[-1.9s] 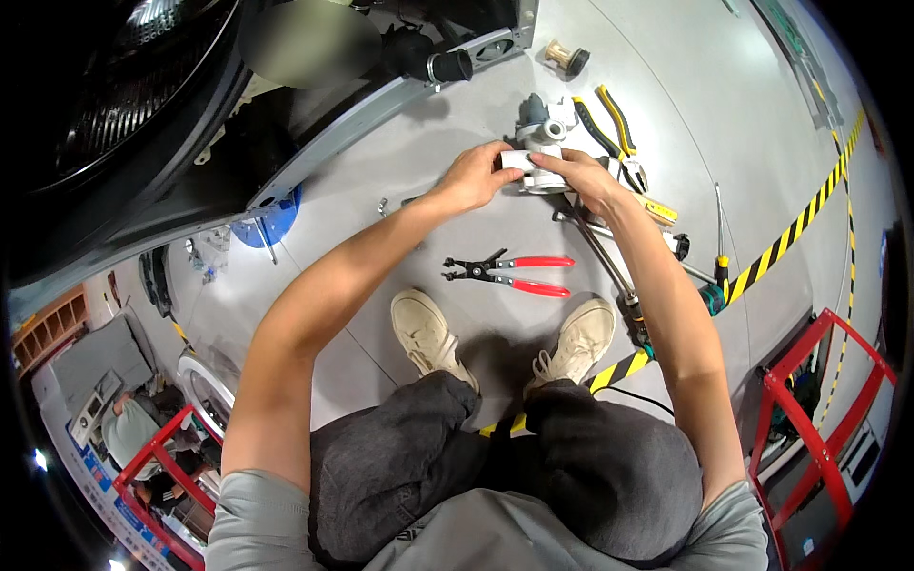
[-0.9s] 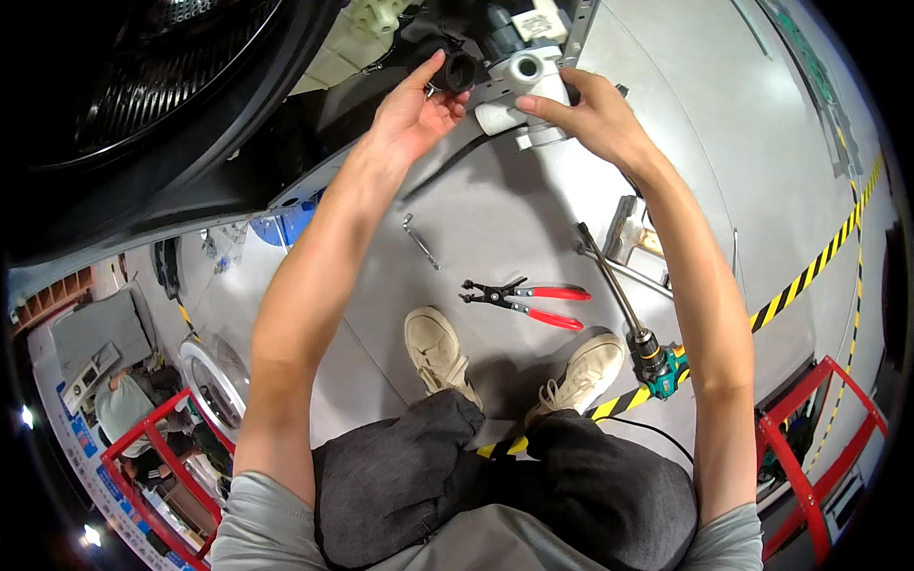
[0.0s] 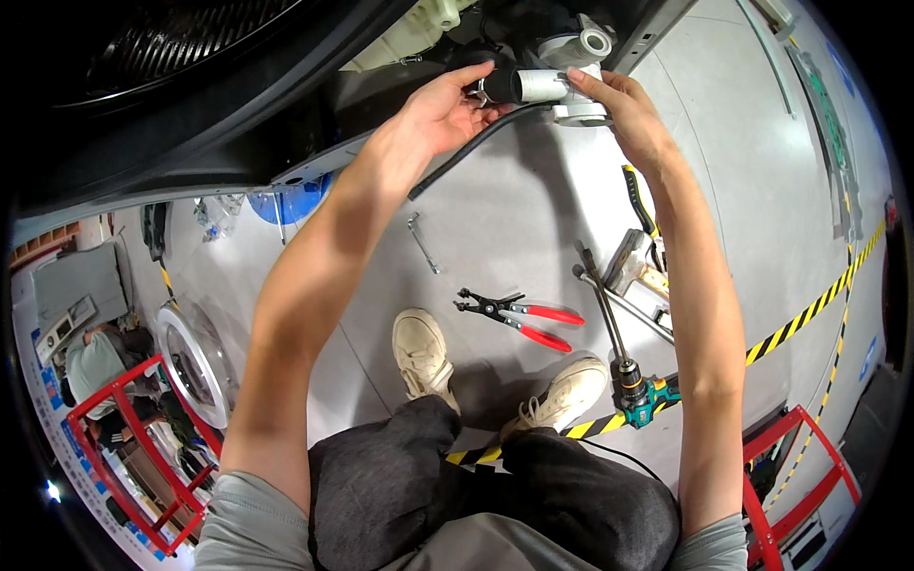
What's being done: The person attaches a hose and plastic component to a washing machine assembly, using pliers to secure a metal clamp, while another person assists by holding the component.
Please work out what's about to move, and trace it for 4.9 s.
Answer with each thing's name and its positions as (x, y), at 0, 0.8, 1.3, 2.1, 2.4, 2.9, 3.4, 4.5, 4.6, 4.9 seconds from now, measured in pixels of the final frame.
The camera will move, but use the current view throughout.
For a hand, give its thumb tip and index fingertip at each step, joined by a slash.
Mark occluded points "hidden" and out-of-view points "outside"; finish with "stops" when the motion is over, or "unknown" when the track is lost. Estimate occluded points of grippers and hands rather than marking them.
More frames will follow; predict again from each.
white plastic drain pump: (573, 77) (570, 83) (566, 81) (559, 77) (560, 79) (550, 63) (548, 65) (527, 38) (523, 35) (531, 31)
black rubber hose: (496, 86) (502, 91) (509, 89) (511, 91) (515, 92) (506, 77) (493, 74) (494, 70) (504, 68) (525, 78)
metal hose clamp: (480, 90) (490, 98) (497, 96) (505, 96) (506, 98) (500, 84) (509, 82) stops
left hand: (488, 64)/(502, 81) (496, 75)/(499, 89) (506, 70)/(513, 83) (496, 80)/(501, 93) (513, 78)/(512, 85) (501, 63)/(499, 73) (484, 82)/(471, 88) (493, 92)/(464, 74) (510, 86)/(484, 59) (523, 86)/(510, 38)
right hand: (572, 73)/(577, 81) (557, 80)/(575, 96) (551, 78)/(574, 101) (552, 64)/(572, 89) (560, 64)/(575, 95) (539, 51)/(555, 73) (532, 56)/(561, 66) (514, 46)/(532, 44) (509, 44)/(526, 43) (516, 38)/(533, 41)

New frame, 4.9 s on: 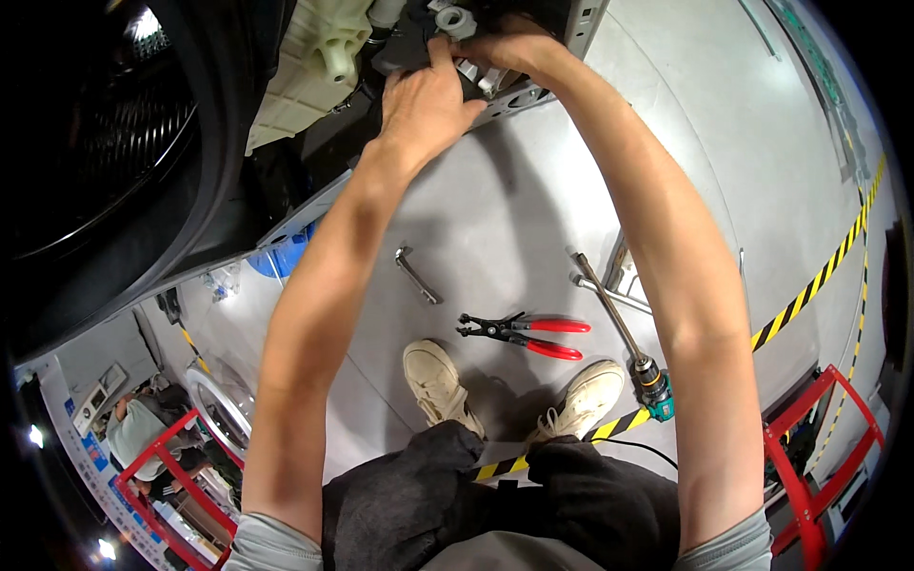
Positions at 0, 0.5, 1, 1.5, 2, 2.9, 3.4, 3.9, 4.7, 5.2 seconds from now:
white plastic drain pump: (461, 34) (458, 45) (501, 109) (502, 103) (492, 94) hidden hidden (524, 97) stops
black rubber hose: (468, 87) (446, 89) (445, 134) (465, 126) hidden hidden hidden (446, 116) stops
red-handled hose clamp pliers: (523, 333) (523, 333) (523, 333) (523, 333) (523, 333) (523, 333) (523, 332) (521, 329) (503, 257) (491, 270)
left hand: (468, 97)/(441, 49) (456, 108)/(438, 67) (451, 151)/(447, 104) (459, 145)/(451, 109) (455, 130)/(444, 103) (424, 90)/(438, 139) (410, 163)/(432, 181) (407, 128)/(427, 146) (463, 216)/(493, 225) (468, 226)/(502, 221)
right hand: (446, 47)/(470, 42) (452, 68)/(484, 55) (481, 118)/(514, 113) (490, 114)/(509, 105) (477, 90)/(493, 90) (573, 134)/(588, 109) (549, 362)/(559, 311) (548, 373)/(551, 339) (496, 317)/(514, 295) (484, 341)/(483, 280)

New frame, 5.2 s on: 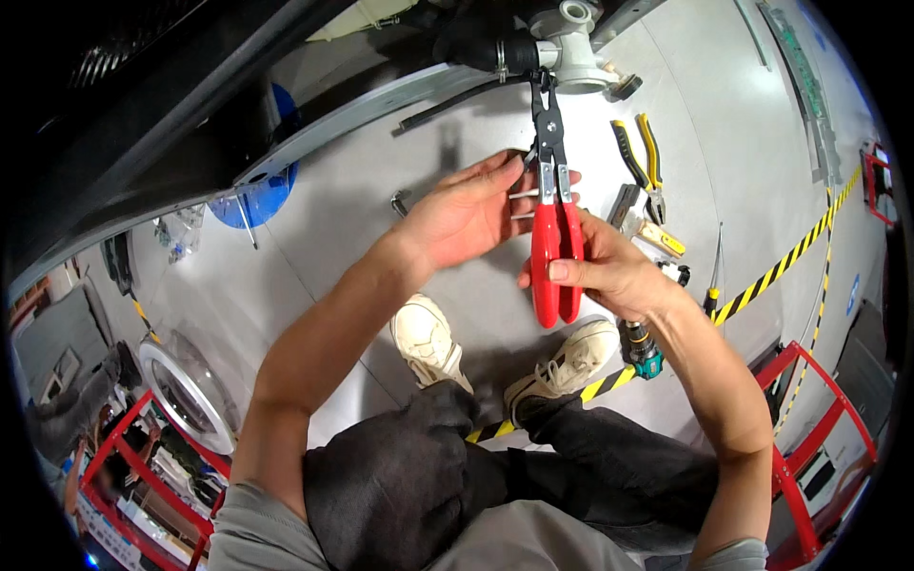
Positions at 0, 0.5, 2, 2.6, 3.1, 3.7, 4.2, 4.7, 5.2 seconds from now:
red-handled hose clamp pliers: (553, 197) (523, 201) (534, 214) (535, 196) (529, 172) (542, 162) (558, 155) (551, 161) (534, 167)
left hand: (514, 157)/(548, 158) (478, 167)/(533, 169) (552, 216)/(531, 194) (555, 164)/(542, 184) (539, 126)/(528, 148) (544, 102)/(545, 130) (548, 90)/(555, 128) (529, 93)/(546, 127) (518, 105)/(533, 132)
right hand: (543, 270)/(521, 215) (533, 272)/(507, 235) (528, 294)/(522, 271) (537, 250)/(531, 245) (522, 204)/(540, 207) (542, 156)/(538, 185) (556, 144)/(550, 172) (538, 148)/(539, 178) (514, 161)/(521, 189)

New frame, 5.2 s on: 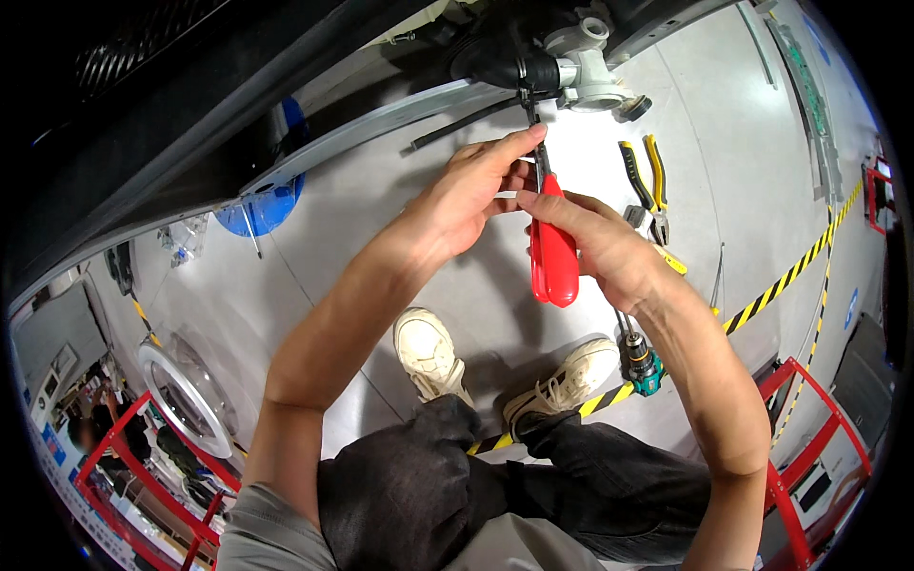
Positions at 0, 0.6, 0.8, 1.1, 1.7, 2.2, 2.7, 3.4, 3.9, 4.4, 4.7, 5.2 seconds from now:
black rubber hose: (514, 70) (514, 70) (514, 70) (514, 70) (514, 70) (514, 70) (519, 73) (521, 74) (527, 79) (523, 74) (525, 69) (535, 71)
red-handled hose clamp pliers: (546, 197) (558, 194) (565, 188) (572, 186) (566, 186) (574, 178) (570, 186) (539, 192) (539, 196) (530, 195) (553, 191) (568, 187)
left hand: (532, 132)/(544, 158) (536, 127)/(542, 152) (505, 103)/(513, 107) (516, 99)/(524, 104) (513, 104)/(513, 97) (520, 99)/(512, 94) (489, 79)/(491, 54) (497, 88)/(511, 55) (496, 91)/(511, 59) (497, 86)/(511, 53) stops
right hand: (526, 191)/(530, 213) (532, 216)/(540, 222) (548, 220)/(557, 215) (557, 220)/(570, 209) (552, 214)/(565, 210) (557, 205)/(565, 205) (547, 204)/(563, 212) (528, 226)/(542, 234) (528, 226)/(542, 226) (525, 228)/(542, 222) (549, 223)/(566, 221) (567, 222)/(580, 217)

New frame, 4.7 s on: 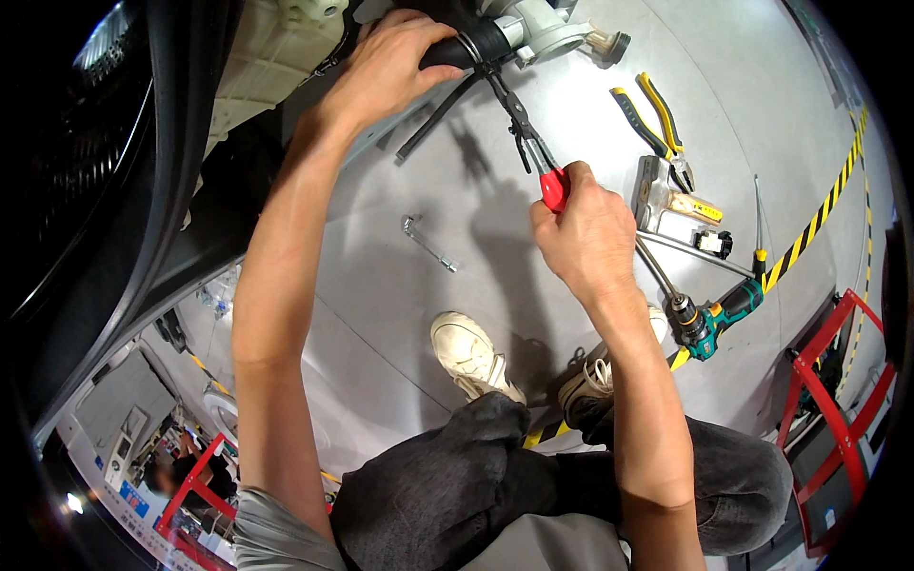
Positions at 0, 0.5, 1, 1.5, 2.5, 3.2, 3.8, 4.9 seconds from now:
white plastic drain pump: (540, 27) (540, 27) (540, 27) (536, 15) (523, 6) outside outside (515, 7)
black rubber hose: (464, 47) (474, 46) (487, 42) (479, 45) stops
metal hose clamp: (471, 51) (478, 49) (482, 52) (472, 48) (460, 47) (438, 63) (454, 56) (442, 65)
red-handled hose clamp pliers: (546, 166) (559, 157) (561, 152) (553, 151) (569, 140) (556, 144) (584, 128) (535, 163)
left hand: (456, 72)/(452, 33) (458, 66)/(450, 33) (478, 28)/(453, 13) outside outside outside outside outside
right hand: (549, 202)/(569, 194) (566, 197)/(583, 187) (571, 190)/(591, 186) (569, 192)/(587, 185) (588, 173)/(590, 159) (582, 178)/(591, 154) (619, 164)/(627, 144) (550, 194)/(557, 183)

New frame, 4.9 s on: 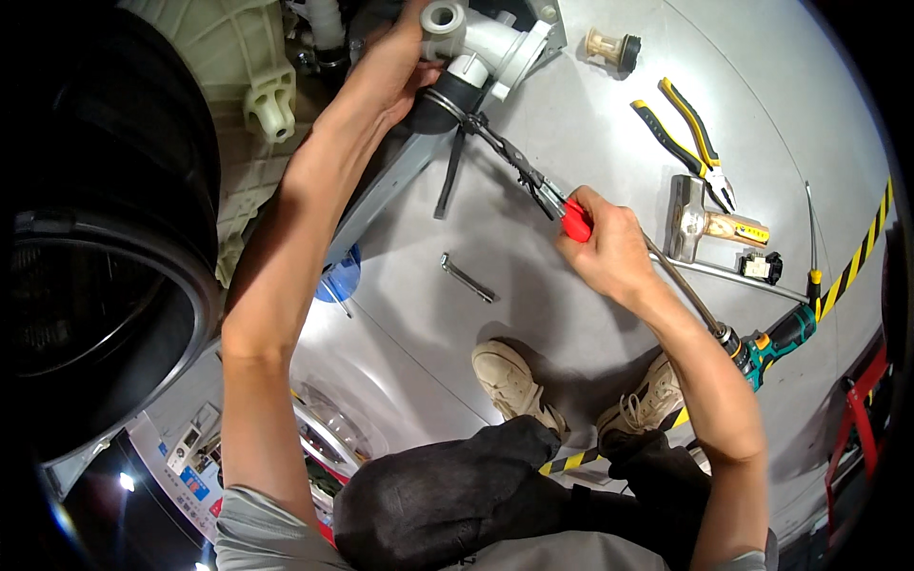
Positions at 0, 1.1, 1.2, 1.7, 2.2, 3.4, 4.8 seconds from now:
white plastic drain pump: (486, 43) (481, 38) (479, 39) (470, 39) (521, 55) (527, 67) (530, 56)
metal hose clamp: (448, 106) (450, 108) (449, 108) (448, 105) (466, 105) (470, 106) (479, 93)
red-handled hose clamp pliers: (551, 198) (569, 164) (568, 164) (578, 171) (563, 191) (556, 197) (552, 202)
left hand: outside/(456, 11) outside/(447, 6) outside/(445, 5) (408, 1)/(440, 9) (480, 3)/(501, 32) (473, 22)/(460, 39) (473, 108)/(439, 86)
right hand: (568, 230)/(577, 217) (595, 189)/(600, 168) (590, 188)/(595, 166) (612, 203)/(618, 180) (578, 224)/(589, 209) (570, 238)/(584, 214) (557, 248)/(570, 244)

